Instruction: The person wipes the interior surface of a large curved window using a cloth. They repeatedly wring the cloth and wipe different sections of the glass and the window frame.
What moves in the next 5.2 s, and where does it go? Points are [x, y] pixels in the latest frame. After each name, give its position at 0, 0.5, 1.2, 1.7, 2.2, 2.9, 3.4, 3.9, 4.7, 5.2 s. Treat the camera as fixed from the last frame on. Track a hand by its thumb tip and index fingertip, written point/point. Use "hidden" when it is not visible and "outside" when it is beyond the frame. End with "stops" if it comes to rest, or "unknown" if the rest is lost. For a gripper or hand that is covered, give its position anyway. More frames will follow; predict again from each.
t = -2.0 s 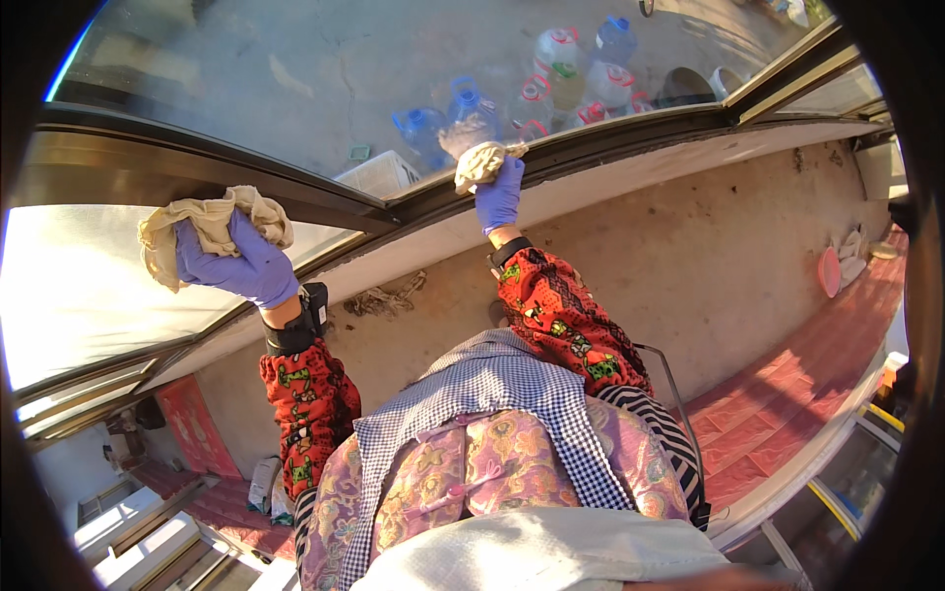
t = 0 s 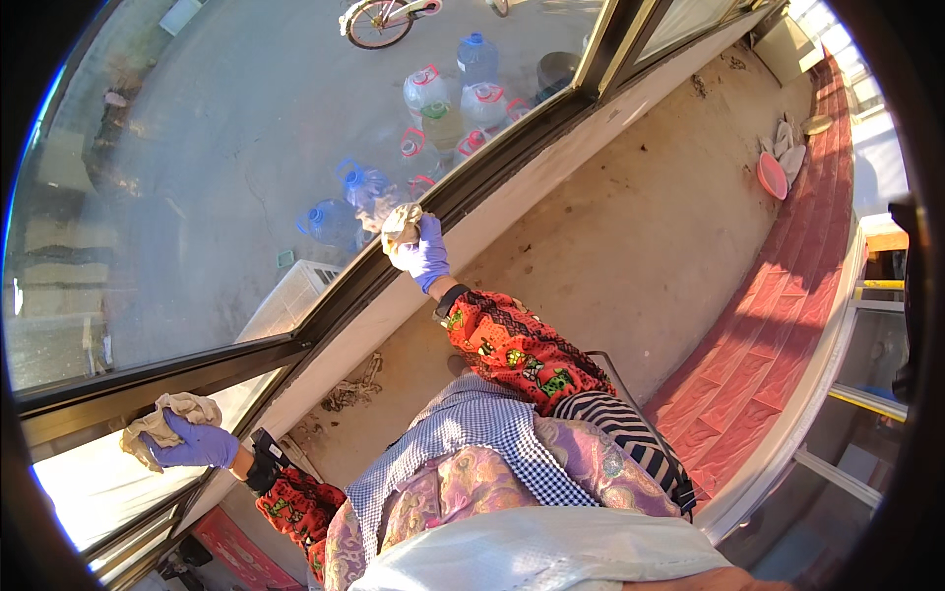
large beige cloth: [165, 423] [180, 432] [183, 434] [185, 430] [192, 425] [181, 422] [183, 419] [184, 420] [144, 428] [135, 422]
small off-white rag: [400, 228] [537, 120] [576, 109] [480, 185] [488, 178] [335, 330] [386, 267] [395, 262] [342, 255] [352, 337]
left hand: [165, 416]/[160, 413] [161, 431]/[156, 426] [153, 437]/[156, 429] [157, 430]/[158, 431] [169, 425]/[160, 425] [182, 411]/[165, 420] [186, 400]/[174, 402] [189, 416]/[166, 430] [154, 413]/[152, 412] [149, 406]/[141, 406]
right hand: [403, 225]/[412, 210] [554, 108]/[550, 115] [578, 113]/[580, 108] [503, 173]/[496, 162] [496, 183]/[495, 172] [350, 313]/[345, 307] [397, 260]/[394, 252] [405, 256]/[401, 236] [334, 275]/[340, 255] [340, 338]/[350, 325]

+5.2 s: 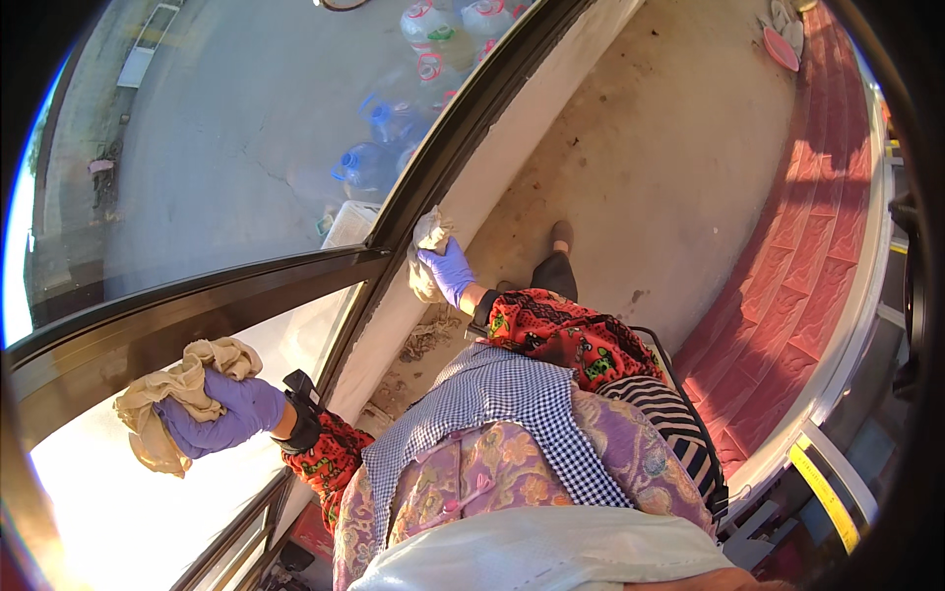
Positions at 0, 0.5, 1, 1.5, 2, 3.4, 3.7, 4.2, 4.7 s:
large beige cloth: [180, 389] [179, 393] [197, 403] [168, 326] [178, 314] [217, 264] [211, 225] [223, 202] [227, 218]
small off-white rag: [427, 248] [472, 142] [472, 146] [549, 51] outside hidden hidden hidden hidden
left hand: [197, 362]/[187, 366] [181, 381]/[158, 393] [176, 378]/[166, 367] [174, 301]/[166, 301] [175, 269]/[165, 274] [239, 245]/[224, 242] [244, 217]/[207, 211] [263, 197]/[227, 192] [257, 201]/[208, 229]
right hand: [415, 251]/[421, 237] [467, 133]/[478, 129] [468, 136]/[479, 131] [546, 41]/[551, 39] outside unknown

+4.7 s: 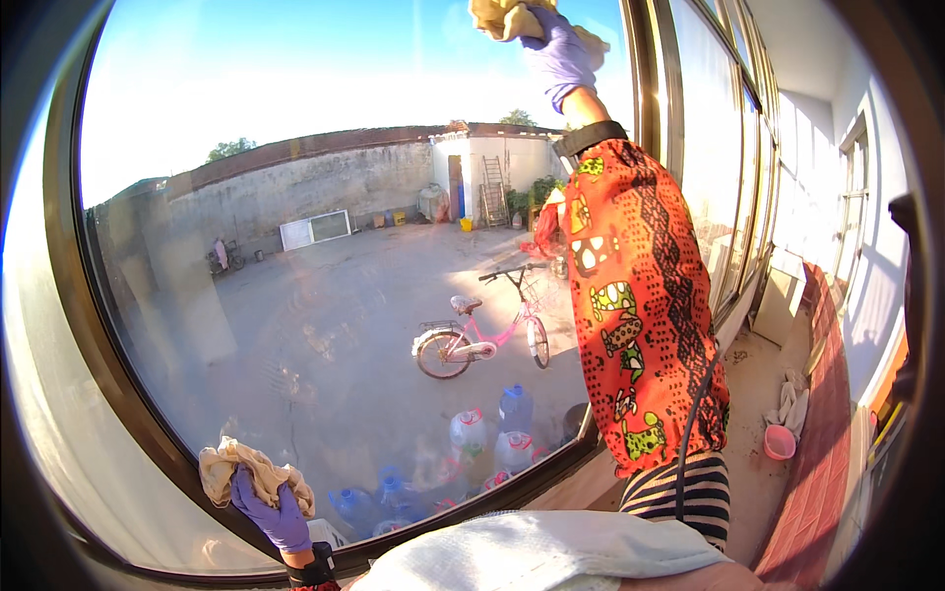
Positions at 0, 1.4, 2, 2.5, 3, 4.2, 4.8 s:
large beige cloth: [255, 473] [263, 482] [160, 366] [143, 127] [489, 40] [606, 94] [362, 97]
small off-white rag: [524, 19] [385, 211] [557, 316] [609, 366] [604, 387] [643, 422] [643, 415]
left hand: [276, 484]/[243, 466] [292, 506]/[246, 485] [207, 417]/[182, 388] [141, 111]/[119, 75] [483, 60]/[483, 35] [587, 96]/[597, 82] [366, 43]/[368, 5]
right hand: [520, 29]/[518, 15] [421, 230]/[396, 192] [561, 335]/[571, 310] [611, 384]/[618, 366] [607, 399]/[616, 381] [643, 440]/[647, 430] [646, 432]/[647, 423]

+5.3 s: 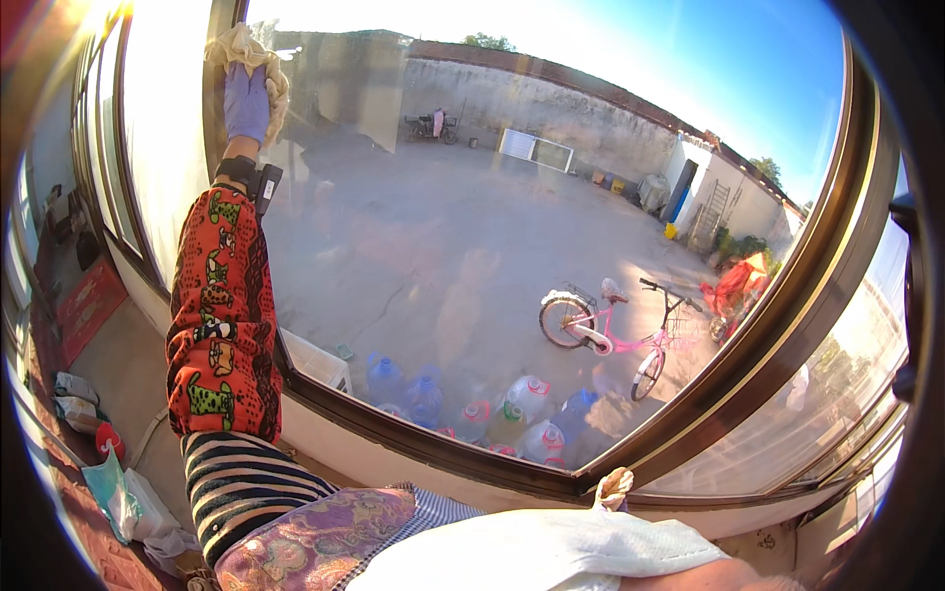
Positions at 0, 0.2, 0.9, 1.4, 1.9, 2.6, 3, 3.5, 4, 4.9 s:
large beige cloth: [248, 62] [357, 38] [674, 149] [310, 74] [266, 180] [290, 250] [444, 76] [543, 229] [625, 121] [611, 73]
small off-white rag: [614, 488] [617, 488] [638, 515] [606, 496] [598, 498] [582, 510] [598, 506] [617, 527] [608, 546] [614, 555]
left hand: [260, 67]/[247, 55] [366, 22]/outside [643, 178]/[674, 149] [299, 66]/[298, 38] [282, 197]/[264, 173] [301, 262]/[286, 238] [439, 96]/[434, 51] [497, 262]/[531, 228] [727, 142]/[759, 128] [729, 40]/[737, 28]
right hand: [600, 500]/[615, 494] [603, 501]/[618, 494] [614, 524]/[624, 520] [592, 517]/[601, 513] [584, 522]/[598, 517] [570, 524]/[585, 521] [588, 518]/[600, 515] [606, 538]/[615, 536] [594, 557]/[604, 554] [601, 566]/[612, 561]

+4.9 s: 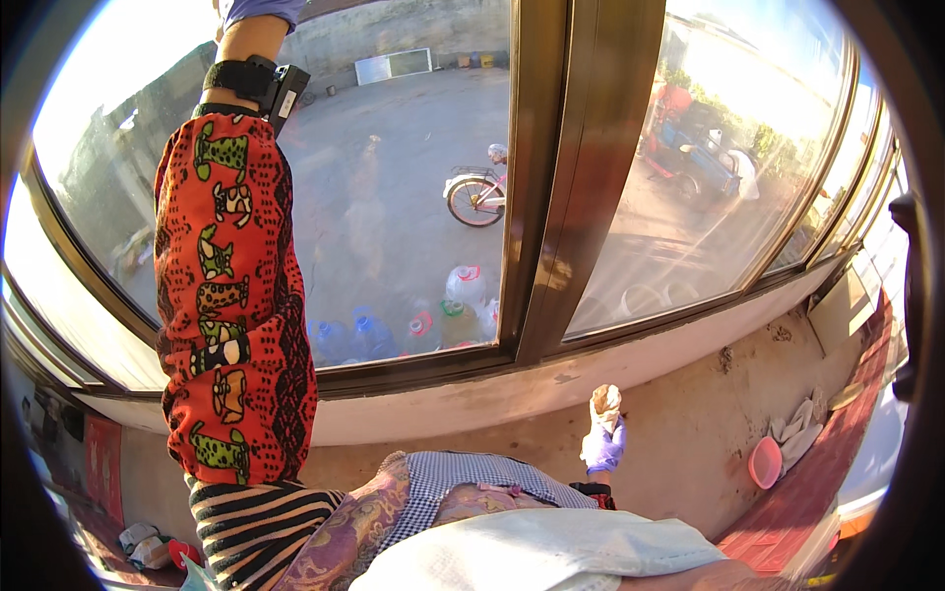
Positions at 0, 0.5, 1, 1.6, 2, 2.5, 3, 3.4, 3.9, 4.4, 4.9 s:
large beige cloth: [220, 12] [423, 290] [236, 51] [360, 282] [250, 51] [245, 237] [213, 151] [145, 132] [196, 298] [111, 160] [132, 245]
small off-white rag: [605, 406] [592, 398] [599, 384] [590, 372] [581, 374] [570, 381] [558, 380] [548, 382] [523, 378] [508, 382] [531, 392]
left hand: outside [436, 309]/[447, 292] outside [369, 312]/[360, 288] [252, 84]/[224, 45] [275, 257]/[242, 239] [241, 190]/[211, 159] [165, 148]/[138, 138] [217, 302]/[196, 296] [88, 140]/[62, 136] [117, 232]/[107, 228]
right hand: [597, 423]/[608, 413] [587, 414]/[594, 404] [597, 399]/[603, 392] [589, 390]/[594, 380] [579, 389]/[583, 381] [568, 399]/[573, 387] [560, 392]/[570, 386] [547, 397]/[553, 391] [528, 395]/[535, 382] [513, 395]/[524, 395] [540, 398]/[546, 405]

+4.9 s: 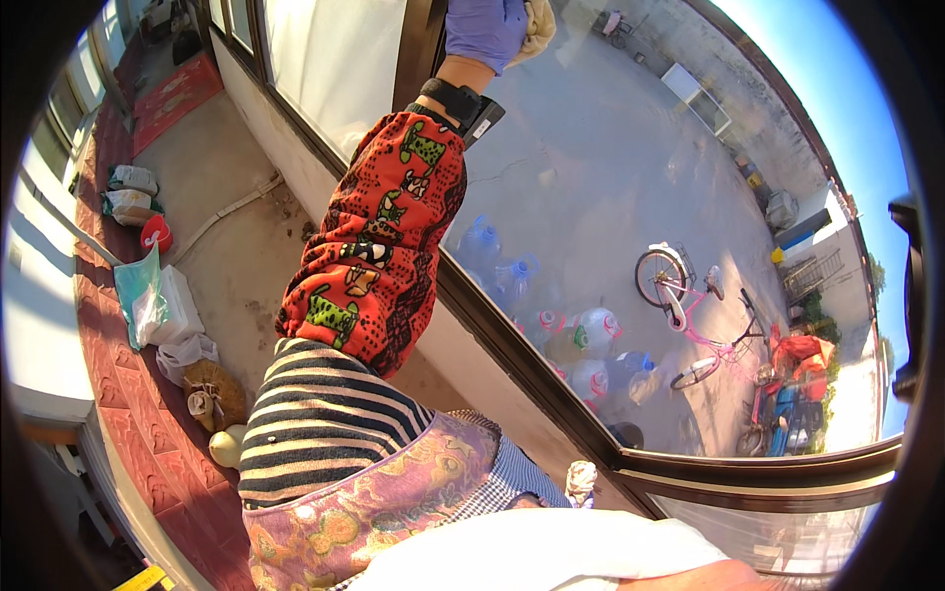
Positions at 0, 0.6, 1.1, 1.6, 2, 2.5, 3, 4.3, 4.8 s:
large beige cloth: [534, 25] [441, 159] [430, 198] [427, 217] [437, 249] [453, 270] [378, 208] [387, 139] outside
small off-white rag: [580, 479] [567, 508] [551, 522] [546, 524] [546, 519] [544, 520] [548, 512] [527, 457] [512, 424]
left hand: outside [450, 170]/[430, 151] [436, 202]/[423, 189] [430, 218]/[421, 216] [440, 248]/[430, 241] [457, 275]/[452, 268] [381, 208]/[374, 207] [405, 149]/[400, 135] [570, 3]/outside
right hand: [581, 489]/[576, 496] [570, 516]/[566, 521] [562, 524]/[559, 530] [558, 529]/[556, 533] [554, 532]/[554, 535] [552, 535]/[554, 537] [548, 493]/[552, 495] [547, 451]/[554, 450] [535, 433]/[543, 432]

